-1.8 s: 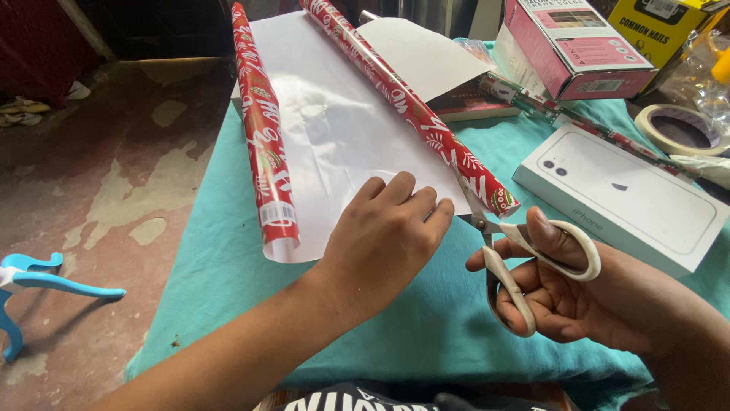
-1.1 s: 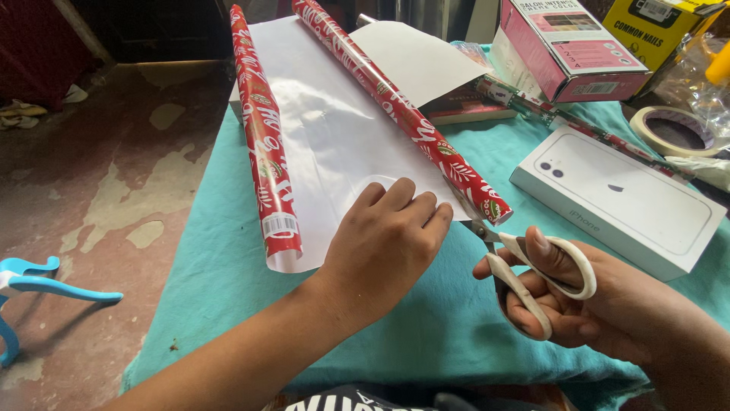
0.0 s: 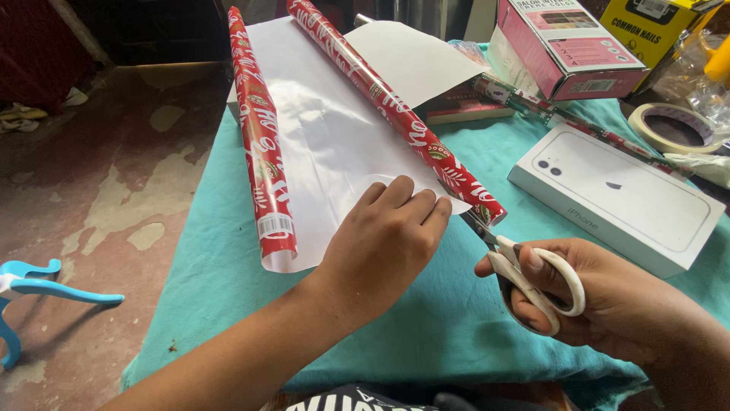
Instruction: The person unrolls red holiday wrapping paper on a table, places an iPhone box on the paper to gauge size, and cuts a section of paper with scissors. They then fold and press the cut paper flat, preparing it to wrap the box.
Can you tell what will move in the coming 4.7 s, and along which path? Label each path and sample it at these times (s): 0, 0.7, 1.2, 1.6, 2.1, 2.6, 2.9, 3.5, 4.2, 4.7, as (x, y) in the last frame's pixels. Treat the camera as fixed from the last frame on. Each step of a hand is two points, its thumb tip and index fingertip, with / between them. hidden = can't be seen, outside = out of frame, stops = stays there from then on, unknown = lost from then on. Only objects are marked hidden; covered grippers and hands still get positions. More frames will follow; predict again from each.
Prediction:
red holiday wrapping paper: (339, 132) (340, 141) (344, 141) (353, 133) (348, 129) (359, 124) (363, 117) (362, 111) (360, 117) (336, 134)
white-handled scissors: (508, 253) (588, 288) (599, 168) (593, 191) (577, 103) (480, 93) (469, 97) (468, 104) (470, 117) (479, 126)
white iPhone box: (614, 195) (614, 195) (614, 195) (595, 188) (527, 144) (455, 122) (450, 123) (448, 126) (452, 136) (461, 145)
left hand: (417, 230)/(436, 204) (404, 247)/(427, 229) (451, 246)/(450, 195) (459, 228)/(465, 172) (483, 241)/(486, 190) (445, 254)/(448, 205) (377, 269)/(422, 208) (350, 255)/(391, 196) (304, 204)/(313, 161) (275, 228)/(270, 181)
right hand: (522, 249)/(491, 272) (622, 301)/(579, 302) (566, 218)/(622, 140) (592, 228)/(608, 159) (541, 154)/(526, 113) (447, 126)/(492, 74) (452, 139)/(499, 76) (450, 142)/(493, 81) (452, 151)/(496, 89) (453, 151)/(504, 92)

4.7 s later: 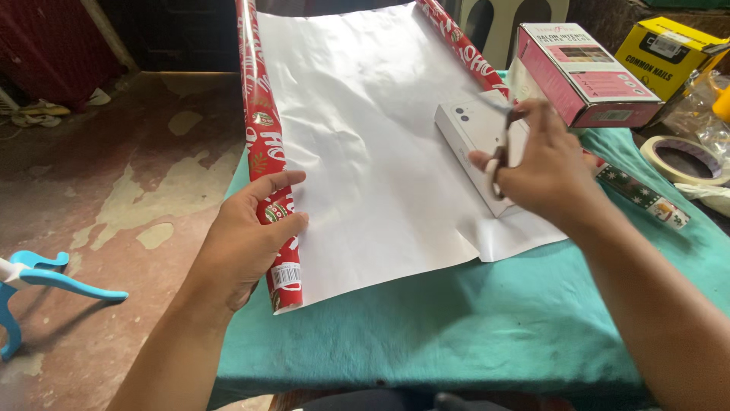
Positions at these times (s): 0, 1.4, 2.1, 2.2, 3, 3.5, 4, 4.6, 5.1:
white-handled scissors: (503, 139) (491, 267) (490, 263) (489, 263) (491, 267) (520, 264) (543, 255) (487, 241) (482, 243)
left hand: (308, 221)/(304, 177) (305, 226)/(289, 173) (303, 227)/(284, 175) (303, 225)/(283, 176) (305, 225)/(282, 178) stops
right hand: (477, 161)/(528, 109) (505, 231)/(469, 292) (503, 235)/(470, 286) (502, 237)/(472, 289) (493, 258)/(472, 288) (559, 227)/(500, 304) (574, 208)/(529, 294) (492, 211)/(472, 274) (485, 224)/(470, 275)

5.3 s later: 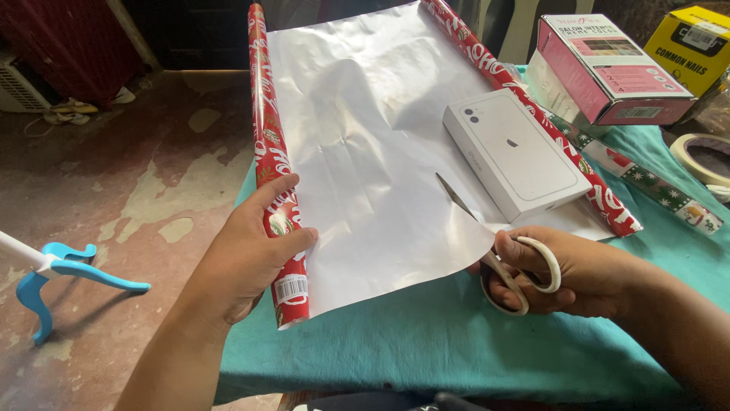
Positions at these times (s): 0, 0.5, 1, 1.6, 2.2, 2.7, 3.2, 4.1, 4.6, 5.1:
white-handled scissors: (497, 247) (497, 247) (499, 237) (498, 235) (503, 235) (500, 231) (493, 227) (490, 222) (486, 215) (483, 216)
right hand: (499, 230)/(495, 280) (507, 230)/(510, 286) (508, 206)/(500, 271) (510, 208)/(502, 272) (518, 207)/(510, 272) (512, 198)/(497, 267) (498, 199)/(497, 259) (491, 198)/(500, 256) (485, 188)/(490, 246) (479, 196)/(488, 246)

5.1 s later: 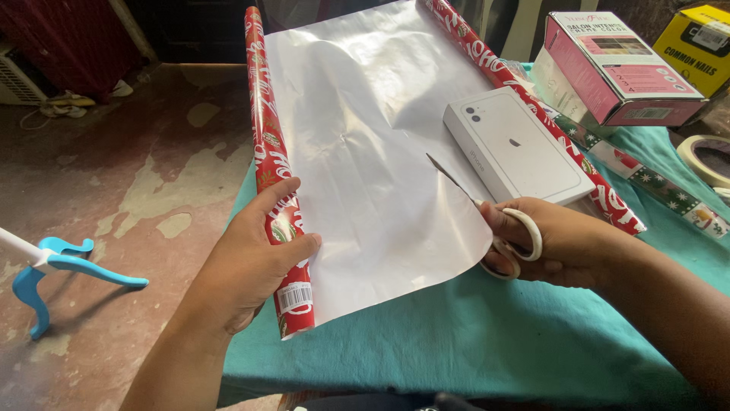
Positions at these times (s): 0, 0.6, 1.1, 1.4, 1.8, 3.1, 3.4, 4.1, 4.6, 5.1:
white-handled scissors: (488, 217) (482, 205) (483, 208) (480, 206) (478, 200) (470, 194) (465, 188) (464, 187) (460, 184) (457, 181)
left hand: (322, 237)/(297, 185) (324, 237)/(299, 185) (323, 240)/(299, 188) (323, 239)/(297, 188) (322, 240)/(296, 190) (321, 247)/(296, 196) stops
right hand: (485, 197)/(493, 247) (490, 172)/(482, 231) (489, 177)/(492, 239) (482, 181)/(484, 236) (479, 173)/(485, 225) (472, 171)/(487, 224) (464, 162)/(477, 218) (464, 164)/(484, 219) (460, 164)/(479, 214) (457, 158)/(477, 209)

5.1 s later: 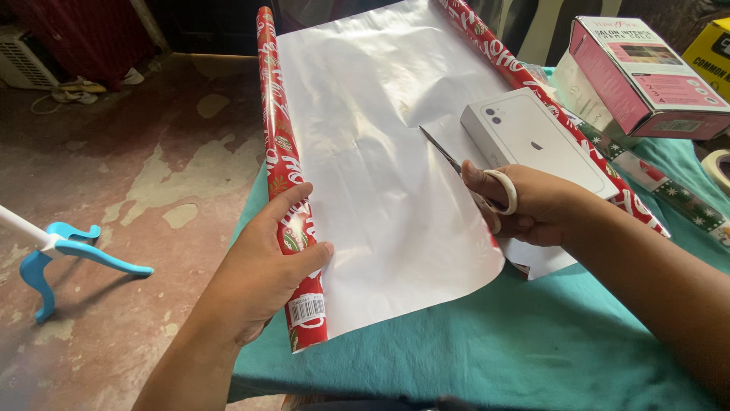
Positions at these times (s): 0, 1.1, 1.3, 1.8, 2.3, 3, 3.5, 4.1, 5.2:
white-handled scissors: (471, 183) (461, 171) (458, 168) (455, 166) (455, 168) (453, 161) (452, 160) (449, 152) (566, 159)
right hand: (472, 160)/(489, 212) (463, 148)/(484, 199) (458, 146)/(472, 194) (453, 143)/(470, 192) (454, 151)/(478, 196) (451, 140)/(468, 186) (450, 137)/(468, 183) (438, 129)/(453, 170) (529, 180)/(529, 174)

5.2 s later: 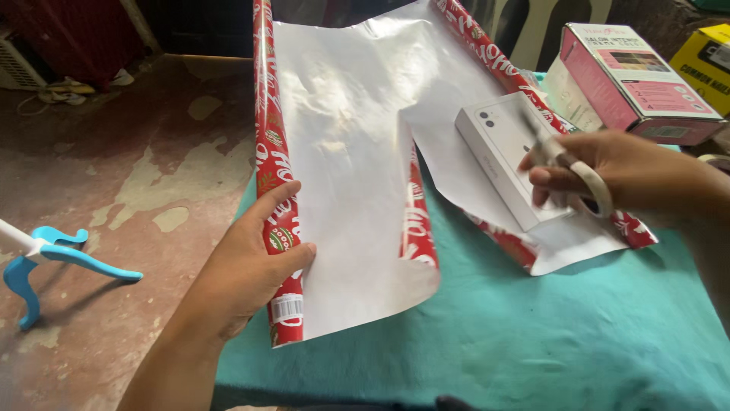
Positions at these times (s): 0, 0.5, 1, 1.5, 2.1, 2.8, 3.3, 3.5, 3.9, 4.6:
red holiday wrapping paper: (394, 137) (389, 127) (386, 119) (370, 111) (364, 122) (505, 88) (502, 136) (502, 135) (494, 143) (442, 182)
white-handled scissors: (557, 160) (528, 146) (522, 146) (694, 232) (514, 119) (668, 90) (574, 218) (623, 223) (630, 144) (591, 104)
white iPhone box: (513, 158) (507, 145) (497, 149) (648, 247) (692, 270) stops
left hand: (319, 245)/(298, 186) (311, 244)/(299, 168) (296, 236)/(290, 170) (248, 221)/(251, 145) (235, 233)/(242, 159) (260, 133)/(275, 77) (285, 61)/(299, 49) (336, 79)/(341, 54) (444, 149)/(447, 148) (374, 181)/(388, 181)
right hand: (521, 181)/(521, 174) (496, 183)/(540, 121) (506, 188)/(532, 122) (636, 279)/(689, 199) (487, 138)/(520, 100) (594, 116)/(666, 80) (522, 213)/(583, 193) (564, 216)/(618, 192) (658, 102)/(583, 172) (579, 144)/(578, 110)

